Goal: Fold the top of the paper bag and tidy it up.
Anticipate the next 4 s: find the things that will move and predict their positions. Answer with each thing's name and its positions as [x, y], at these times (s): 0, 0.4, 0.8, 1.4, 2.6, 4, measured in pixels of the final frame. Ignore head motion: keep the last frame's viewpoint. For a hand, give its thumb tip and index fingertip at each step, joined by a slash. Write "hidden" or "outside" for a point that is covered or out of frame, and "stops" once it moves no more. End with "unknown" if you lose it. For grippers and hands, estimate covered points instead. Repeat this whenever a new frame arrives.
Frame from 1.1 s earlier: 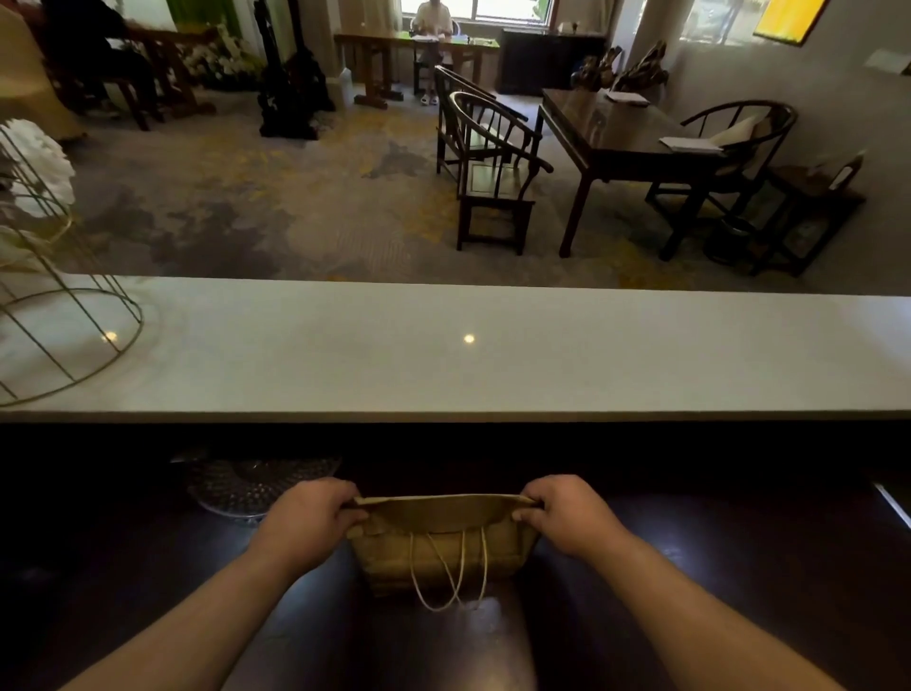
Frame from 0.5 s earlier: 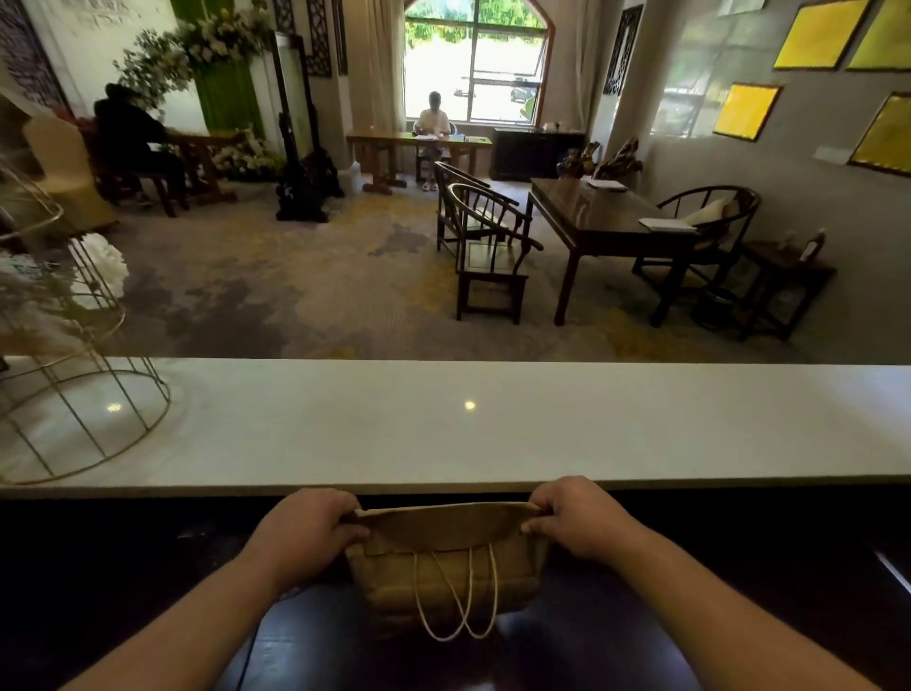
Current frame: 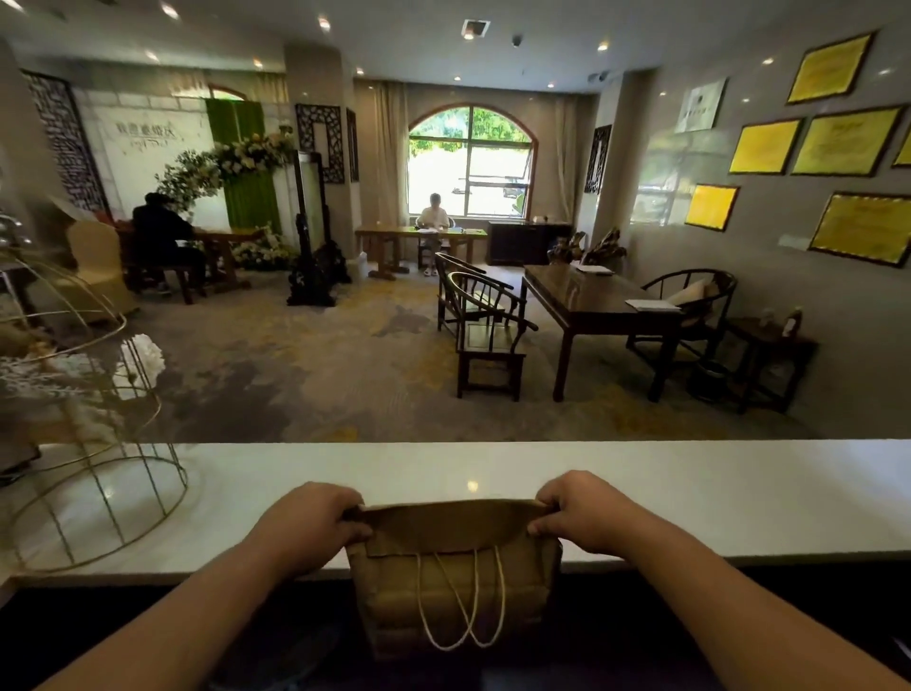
brown paper bag with rope handles: [454, 574] [461, 509] [470, 456] [470, 443] [461, 471] [457, 465]
left hand: [369, 525]/[360, 530] [370, 457]/[360, 462] [378, 402]/[373, 403] [390, 399]/[381, 401] [394, 435]/[386, 438] [434, 420]/[410, 380]
right hand: [532, 526]/[534, 530] [544, 462]/[545, 466] [551, 409]/[551, 411] [537, 404]/[535, 406] [517, 436]/[518, 439] [480, 425]/[490, 388]

